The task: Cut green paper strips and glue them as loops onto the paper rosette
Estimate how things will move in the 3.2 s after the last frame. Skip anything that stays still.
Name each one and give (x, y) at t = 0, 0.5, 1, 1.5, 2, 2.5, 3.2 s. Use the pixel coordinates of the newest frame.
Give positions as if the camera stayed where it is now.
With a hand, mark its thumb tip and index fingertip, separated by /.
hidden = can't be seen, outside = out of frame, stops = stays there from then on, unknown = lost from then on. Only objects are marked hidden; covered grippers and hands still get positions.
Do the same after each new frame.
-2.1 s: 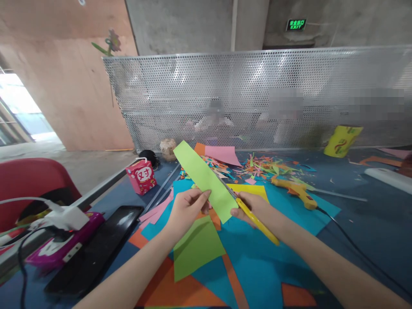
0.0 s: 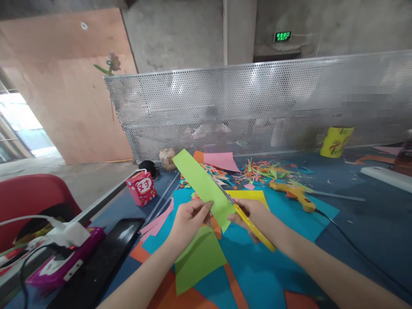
yellow-handled scissors: (240, 212) (241, 210) (240, 213) (238, 214) (238, 215) (238, 215) (255, 198)
long green paper strip: (205, 186) (209, 189) (207, 195) (209, 206) (211, 207) (212, 207) (181, 191)
left hand: (214, 203)/(210, 222) (217, 207)/(213, 226) (211, 206)/(211, 219) (203, 196)/(202, 205) (205, 196)/(204, 206) (206, 197)/(206, 208) (180, 186)/(179, 193)
right hand: (225, 216)/(227, 213) (227, 216)/(231, 214) (226, 216)/(234, 215) (224, 219)/(224, 213) (224, 220)/(225, 213) (224, 218)/(224, 207) (239, 189)/(250, 203)

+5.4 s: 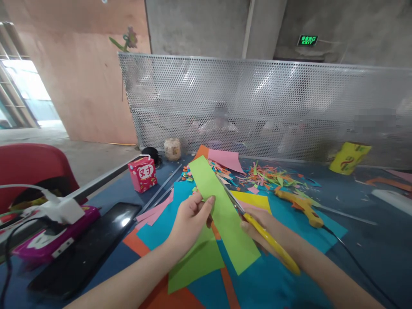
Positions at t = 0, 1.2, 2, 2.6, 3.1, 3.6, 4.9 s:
yellow-handled scissors: (252, 221) (250, 221) (249, 217) (253, 211) (249, 213) (255, 200) (263, 195)
long green paper strip: (223, 210) (222, 209) (218, 206) (221, 212) (231, 253) (241, 238) (238, 218)
left hand: (215, 198)/(210, 210) (215, 197)/(207, 210) (210, 194)/(207, 206) (217, 199)/(216, 207) (225, 223)/(217, 225) (211, 213)/(218, 207) (279, 111)/(283, 115)
right hand: (235, 225)/(242, 231) (233, 223)/(239, 227) (232, 220)/(243, 226) (234, 216)/(242, 210) (234, 214)/(243, 206) (249, 201)/(253, 196) (253, 188)/(257, 186)

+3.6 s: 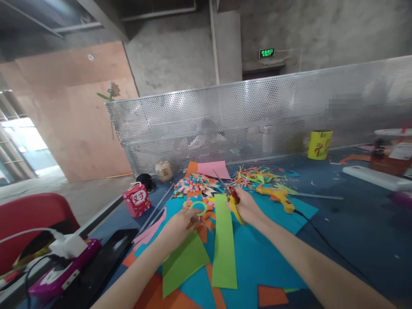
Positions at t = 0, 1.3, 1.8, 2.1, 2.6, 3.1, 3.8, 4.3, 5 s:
yellow-handled scissors: (232, 202) (238, 196) (246, 187) (247, 188) (250, 185) (234, 201) (232, 215) (230, 215) (231, 218)
long green paper strip: (224, 238) (219, 220) (222, 216) (222, 216) (221, 211) (194, 199) (159, 184) (161, 185) (167, 186)
left hand: (197, 221)/(204, 215) (200, 141)/(205, 142) unknown
right hand: (227, 203)/(230, 198) (229, 191)/(232, 189) (232, 190)/(241, 190) (231, 190)/(241, 189) (232, 189)/(240, 186) (223, 204)/(230, 202) (219, 218)/(231, 220) (217, 220)/(227, 222) (217, 220)/(222, 219)

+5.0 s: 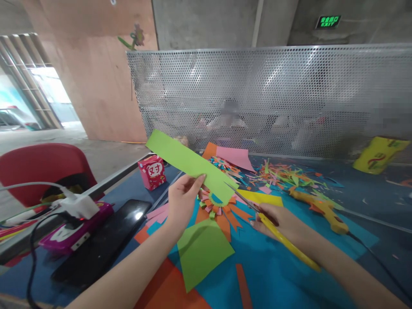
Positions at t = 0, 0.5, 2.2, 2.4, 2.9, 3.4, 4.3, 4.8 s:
long green paper strip: (192, 165) (192, 165) (205, 173) (209, 177) (207, 174) (206, 173) (214, 179) (212, 175)
left hand: (205, 177)/(204, 185) (205, 177)/(204, 185) (210, 180)/(208, 190) (212, 182)/(209, 193) (213, 183)/(209, 195) (214, 184)/(210, 195) (208, 178)/(208, 190) (210, 180)/(210, 192)

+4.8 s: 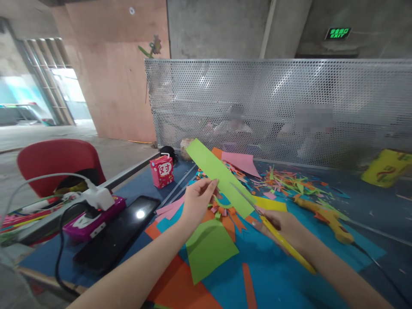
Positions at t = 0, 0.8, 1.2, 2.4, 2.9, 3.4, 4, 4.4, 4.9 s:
long green paper strip: (221, 176) (230, 185) (227, 182) (232, 186) (233, 187) (234, 187) (237, 186) (237, 202) (241, 203)
left hand: (219, 181)/(219, 192) (223, 184)/(221, 197) (223, 184)/(223, 196) (230, 190)/(229, 202) (231, 191)/(229, 205) (234, 196)/(232, 212) (241, 201)/(235, 218) (229, 188)/(227, 201) (230, 189)/(227, 198)
right hand: (251, 221)/(249, 207) (252, 223)/(247, 219) (252, 225)/(254, 228) (253, 229)/(264, 230) (252, 229)/(263, 231) (253, 227)/(259, 231) (250, 225)/(258, 226) (249, 228)/(264, 231) (250, 231)/(259, 230)

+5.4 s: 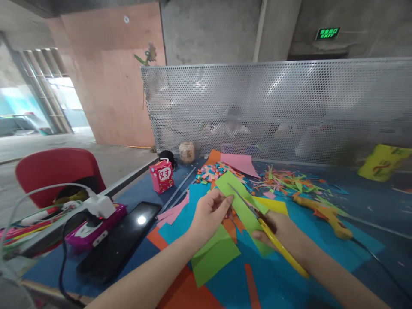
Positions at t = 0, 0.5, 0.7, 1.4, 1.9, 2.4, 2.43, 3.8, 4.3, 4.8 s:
yellow-handled scissors: (265, 226) (265, 226) (265, 226) (275, 214) (273, 214) (271, 214) (271, 214) (286, 209) (302, 197) (277, 221)
long green paper strip: (245, 208) (247, 213) (247, 214) (239, 232) (238, 205) (229, 186) (230, 185) (242, 182) (266, 203) (256, 209)
left hand: (234, 195)/(232, 205) (241, 202)/(234, 213) (241, 204)/(235, 214) (222, 205)/(219, 212) (213, 192)/(214, 180) (211, 175)/(208, 174) (211, 174)/(209, 173) (233, 188)/(227, 195) (257, 219)/(251, 221) (251, 220)/(251, 225)
right hand: (251, 230)/(265, 231) (251, 230)/(260, 229) (250, 229)/(265, 231) (258, 217)/(268, 221) (261, 206)/(265, 209) (261, 205)/(268, 210) (261, 204)/(268, 208) (265, 203)/(278, 203) (273, 197)/(282, 198) (257, 214)/(265, 208)

